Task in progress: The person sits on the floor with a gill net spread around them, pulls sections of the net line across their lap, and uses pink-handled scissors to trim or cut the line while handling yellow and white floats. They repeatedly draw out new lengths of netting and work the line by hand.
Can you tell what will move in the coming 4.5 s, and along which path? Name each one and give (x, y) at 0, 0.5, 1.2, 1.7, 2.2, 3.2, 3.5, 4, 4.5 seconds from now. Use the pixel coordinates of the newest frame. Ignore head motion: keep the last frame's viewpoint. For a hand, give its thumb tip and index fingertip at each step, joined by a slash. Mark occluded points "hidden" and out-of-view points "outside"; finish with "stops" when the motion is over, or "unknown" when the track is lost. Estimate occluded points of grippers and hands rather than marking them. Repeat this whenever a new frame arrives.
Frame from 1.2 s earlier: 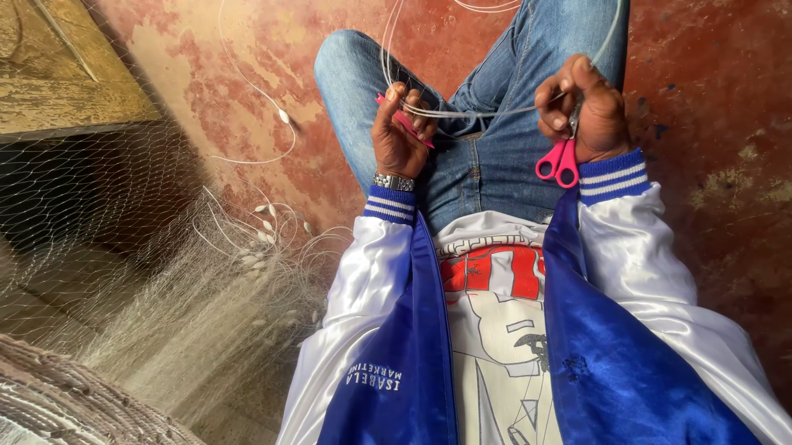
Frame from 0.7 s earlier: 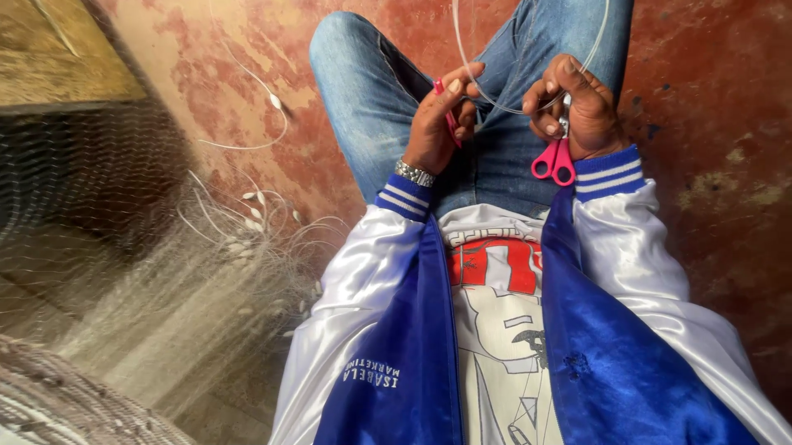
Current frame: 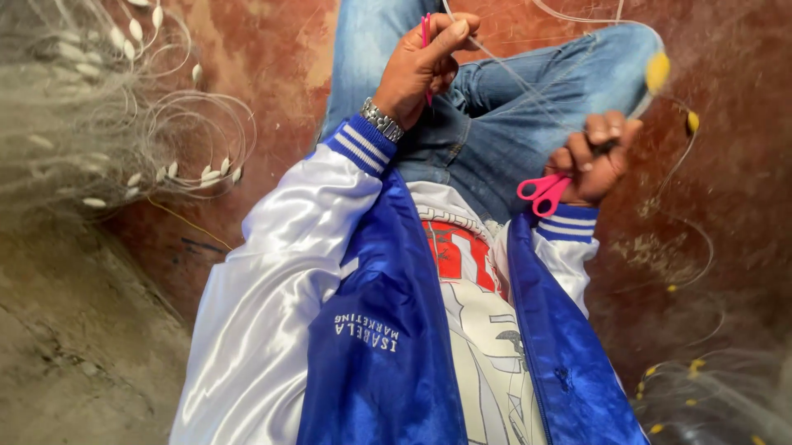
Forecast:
pink-handled scissors: (557, 185) (545, 164) (496, 144) (512, 135) (514, 127) (498, 113) (494, 110) (498, 111) (516, 144)
pink netting needle: (427, 56) (421, 59) (451, 65) (463, 75) (465, 67) (455, 56) (457, 59) (460, 58) (480, 93)
white nylon net line: (495, 58) (514, 49) (523, 90) (505, 99) (508, 96) (516, 60) (511, 69) (515, 73) (511, 113)
left hand: (465, 28)/(477, 28) (462, 38)/(465, 30) (488, 75)/(483, 75) (490, 94)/(487, 94) (495, 77)/(482, 87) (488, 57)/(487, 72) (488, 63)/(495, 72) (490, 64)/(486, 83) (507, 102)/(505, 107)
right hand: (640, 129)/(616, 137) (619, 112)/(603, 107) (496, 130)/(486, 111) (517, 101)/(516, 98) (510, 98)/(509, 94) (501, 100)/(496, 89) (495, 98)/(492, 88) (497, 95)/(497, 94) (522, 110)/(520, 95)

